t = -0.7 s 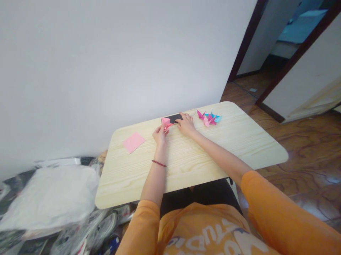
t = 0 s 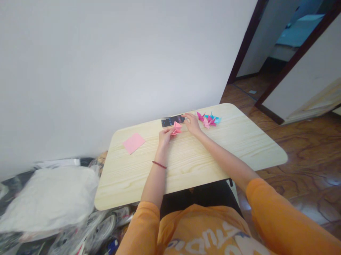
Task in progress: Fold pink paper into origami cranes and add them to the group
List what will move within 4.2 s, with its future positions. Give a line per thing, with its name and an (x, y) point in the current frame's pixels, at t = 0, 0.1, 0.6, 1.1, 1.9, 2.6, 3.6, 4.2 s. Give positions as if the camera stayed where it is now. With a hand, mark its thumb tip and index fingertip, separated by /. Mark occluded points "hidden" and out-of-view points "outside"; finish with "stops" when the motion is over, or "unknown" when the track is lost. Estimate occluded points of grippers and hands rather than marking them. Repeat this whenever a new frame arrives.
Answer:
partly folded pink origami paper: (176, 128) (178, 129) (181, 132) (181, 132) (182, 131) (183, 132) stops
left hand: (176, 128)/(176, 129) (178, 128)/(177, 130) (182, 128)/(181, 130) (182, 128)/(181, 129) (183, 127)/(182, 128) (183, 129)/(181, 130) (183, 129)/(182, 130) (184, 132)/(184, 133)
right hand: (185, 120)/(181, 116) (183, 121)/(179, 120) (181, 124)/(181, 127) (181, 124)/(182, 127) stops

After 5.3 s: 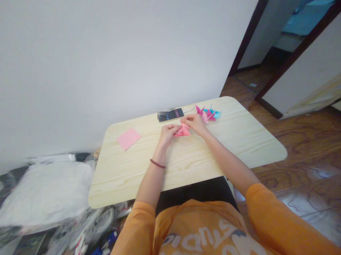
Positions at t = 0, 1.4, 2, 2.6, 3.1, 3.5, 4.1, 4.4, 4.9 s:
partly folded pink origami paper: (183, 130) (181, 125) (177, 123) (176, 118) (180, 118) (180, 121) (180, 126) (181, 125) (185, 120)
left hand: (182, 127)/(181, 128) (179, 122)/(177, 122) (178, 121)/(174, 119) (181, 123)/(175, 112) (179, 120)/(177, 115) (181, 122)/(176, 120) (178, 122)/(176, 124) (180, 124)/(178, 124) (183, 129)/(180, 118)
right hand: (179, 120)/(182, 123) (184, 115)/(184, 118) (180, 121)/(177, 121) (180, 121)/(174, 115) (180, 119)/(181, 110) (181, 117)/(182, 115) (180, 120)/(179, 115) (183, 119)/(182, 113) (187, 115)/(189, 111)

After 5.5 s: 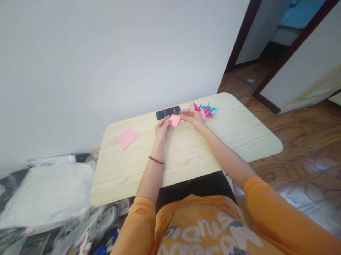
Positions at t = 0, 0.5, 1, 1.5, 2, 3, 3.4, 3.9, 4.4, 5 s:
partly folded pink origami paper: (175, 120) (177, 120) (182, 120) (181, 123) (177, 122) (176, 120) (177, 119) (179, 120) (178, 121) (177, 123)
left hand: (172, 121)/(170, 117) (174, 122)/(172, 117) (177, 120)/(178, 118) (179, 122)/(177, 120) (176, 119)/(175, 118) (174, 120)/(174, 117) (175, 118)/(174, 115) (178, 120)/(177, 117) stops
right hand: (179, 118)/(180, 113) (181, 118)/(180, 116) (182, 114)/(185, 116) (178, 117)/(185, 119) (180, 117)/(179, 116) stops

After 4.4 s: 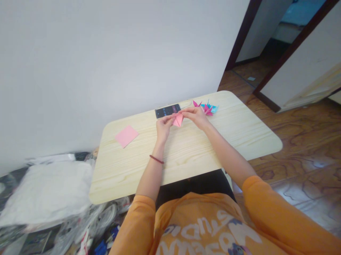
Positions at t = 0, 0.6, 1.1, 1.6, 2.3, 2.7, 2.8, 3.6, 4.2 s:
left hand: (176, 117)/(176, 116) (177, 117)/(176, 117) (177, 117)/(178, 117) (178, 118)/(176, 117) (177, 118)/(176, 116) (177, 117)/(176, 116) (178, 118)/(176, 116) (174, 117)/(171, 115) (172, 116)/(169, 115)
right hand: (180, 114)/(179, 112) (180, 118)/(179, 114) (179, 119)/(179, 115) (179, 118)/(179, 116) (177, 116)/(179, 116) (178, 117)/(179, 116) (177, 117)/(179, 116) (174, 122)/(175, 121) (174, 125)/(176, 122)

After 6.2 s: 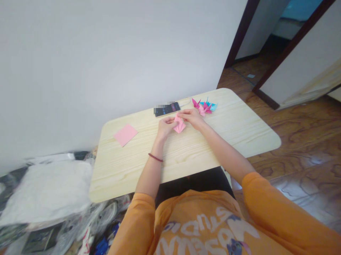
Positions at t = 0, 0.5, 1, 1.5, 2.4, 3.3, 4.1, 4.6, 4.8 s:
partly folded pink origami paper: (180, 125) (180, 125) (180, 126) (179, 125) (174, 120) (175, 124) (174, 120) (171, 118) (170, 118)
left hand: (179, 123)/(178, 119) (183, 122)/(180, 121) (184, 124)/(182, 123) (182, 123)/(179, 121) (174, 116)/(173, 116) (179, 125)/(177, 120) (176, 117)/(173, 117) (172, 115)/(164, 117) (170, 115)/(162, 119)
right hand: (177, 115)/(177, 115) (177, 115)/(179, 116) (177, 115)/(180, 117) (176, 113)/(181, 118) (175, 118)/(179, 120) (179, 119)/(182, 121) (175, 119)/(177, 122) (175, 121)/(178, 121) (175, 122)/(177, 122)

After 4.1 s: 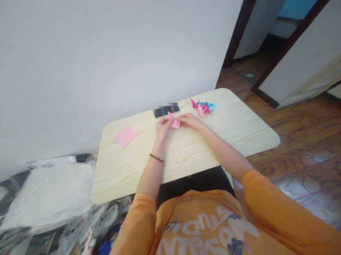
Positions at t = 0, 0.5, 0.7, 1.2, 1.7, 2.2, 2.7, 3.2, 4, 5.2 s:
partly folded pink origami paper: (174, 121) (171, 119) (169, 119) (166, 118) (168, 115) (173, 117) (171, 119) (171, 120) (174, 122) (174, 124)
left hand: (175, 118)/(172, 118) (171, 116)/(163, 118) (169, 116)/(162, 120) (165, 115)/(159, 121) (168, 114)/(165, 113) (172, 116)/(166, 112) (171, 116)/(165, 112) (173, 117)/(169, 112) (172, 116)/(169, 113) (173, 119)/(169, 119)
right hand: (174, 120)/(177, 122) (174, 121)/(177, 122) (174, 123)/(177, 122) (172, 120)/(174, 122) (173, 118)/(176, 120) (175, 116)/(178, 118) (175, 118)/(174, 115) (175, 118)/(174, 116) (175, 119)/(174, 115) (179, 120)/(176, 119)

